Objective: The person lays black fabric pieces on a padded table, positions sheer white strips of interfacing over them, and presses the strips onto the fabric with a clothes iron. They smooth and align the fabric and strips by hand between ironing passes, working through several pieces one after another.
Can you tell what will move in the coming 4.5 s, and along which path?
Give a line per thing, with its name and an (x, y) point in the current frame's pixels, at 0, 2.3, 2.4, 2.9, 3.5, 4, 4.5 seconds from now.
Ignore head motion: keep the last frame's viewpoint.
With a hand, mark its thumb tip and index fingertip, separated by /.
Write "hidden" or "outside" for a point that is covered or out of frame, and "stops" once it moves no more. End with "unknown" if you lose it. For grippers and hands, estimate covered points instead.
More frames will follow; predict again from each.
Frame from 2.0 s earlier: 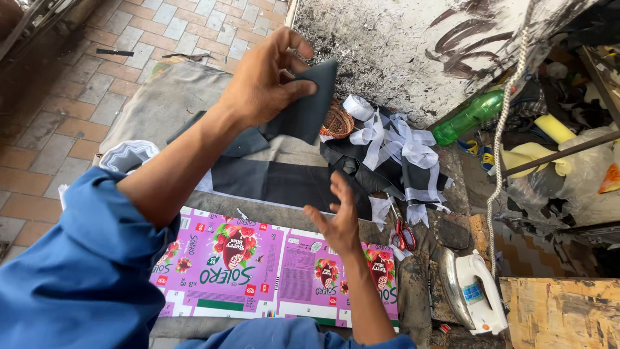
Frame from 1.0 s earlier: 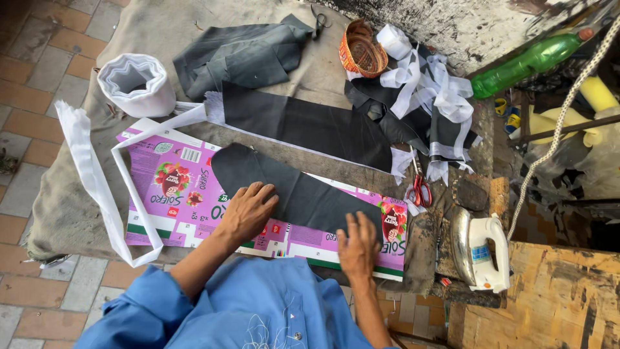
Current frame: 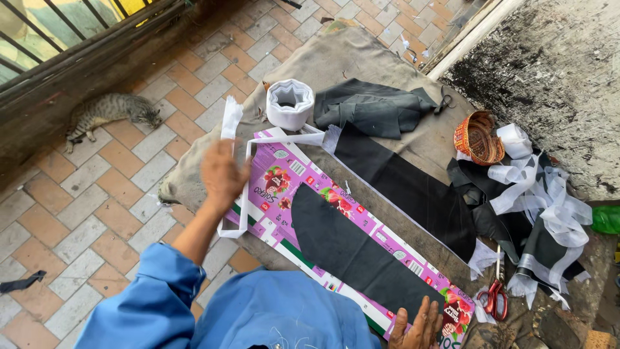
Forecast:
roll of white interfacing: (290, 104) (295, 95) (299, 100) stops
long sheer white interfacing strip: (232, 199) (338, 236) (353, 244) outside (341, 233) (362, 259) (368, 266)
left hand: (253, 162)/(241, 145) (285, 83)/(297, 72) (302, 79)/(313, 62) outside (235, 175)/(239, 149) (322, 256)/(335, 234) (330, 259)/(340, 247)

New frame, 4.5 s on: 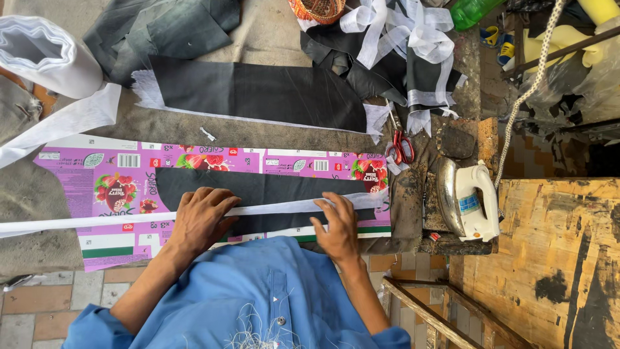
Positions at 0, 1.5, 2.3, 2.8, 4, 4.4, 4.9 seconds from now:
long sheer white interfacing strip: (257, 209) (225, 214) (244, 234) (234, 224) (265, 218) (255, 191) (257, 193)
left hand: (237, 215)/(239, 198) (295, 217)/(292, 208) (229, 231)/(230, 226) (185, 212)/(172, 202) (201, 222)/(190, 220) (187, 175)/(174, 174) (194, 182)/(179, 183)
right hand: (317, 219)/(320, 202) (307, 207)/(312, 201) (292, 252)/(286, 195) (321, 252)/(324, 246) (378, 204)/(382, 198) (362, 191)/(370, 187) (359, 189)/(375, 186)

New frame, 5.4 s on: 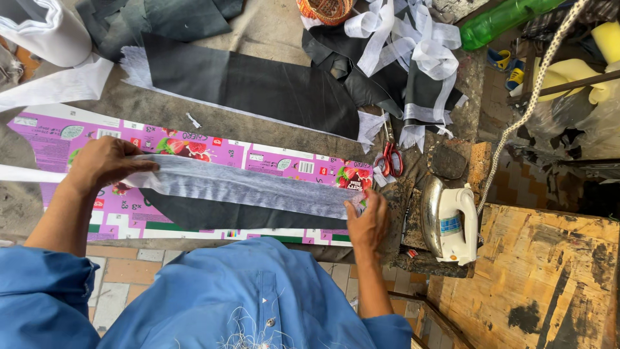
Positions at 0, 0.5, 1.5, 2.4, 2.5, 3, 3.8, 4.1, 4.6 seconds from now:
long sheer white interfacing strip: (237, 186) (236, 187) (235, 187) (241, 186) (241, 188) (219, 188) (204, 179) (208, 180) (214, 187)
white and steel clothes iron: (450, 222) (450, 222) (450, 222) (448, 219) (448, 222) (335, 201) (319, 202) (317, 199) (328, 192)
left hand: (174, 163)/(159, 160) (177, 169)/(159, 164) (185, 181)/(162, 131) (187, 182)/(161, 132) (185, 183)/(159, 132) (180, 181)/(153, 132) (175, 179)/(154, 142) stops
right hand: (343, 202)/(366, 187) (306, 223)/(330, 188) (305, 229)/(329, 193) (445, 206)/(477, 205) (440, 206)/(467, 208) (332, 213)/(353, 192) (323, 217)/(329, 214) (323, 214)/(327, 208) (330, 209)/(339, 198)

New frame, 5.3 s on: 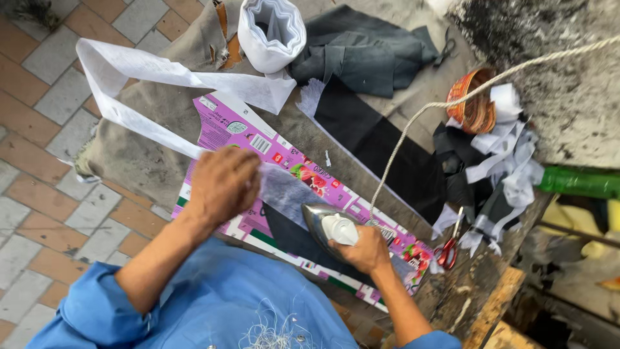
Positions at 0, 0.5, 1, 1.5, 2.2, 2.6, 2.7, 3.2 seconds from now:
long sheer white interfacing strip: (286, 192) (267, 189) (281, 194) (287, 195) (282, 192) (292, 198) (295, 200) (306, 207)
white and steel clothes iron: (336, 230) (334, 230) (334, 229) (336, 229) (334, 229) (335, 228) (335, 227) (353, 242)
left hand: (261, 181)/(263, 160) (175, 142)/(199, 125) (250, 178)/(243, 160) (292, 176)/(281, 176) (264, 166)/(256, 154) (280, 184)/(293, 180) (285, 197)/(297, 187) (276, 201)/(294, 167)
right hand: (330, 244)/(339, 234) (329, 245)/(340, 236) (327, 243)/(338, 238) (324, 245)/(338, 238) (324, 246)/(338, 239) (325, 244)/(335, 240) (325, 244)/(335, 239) (344, 254)/(355, 248)

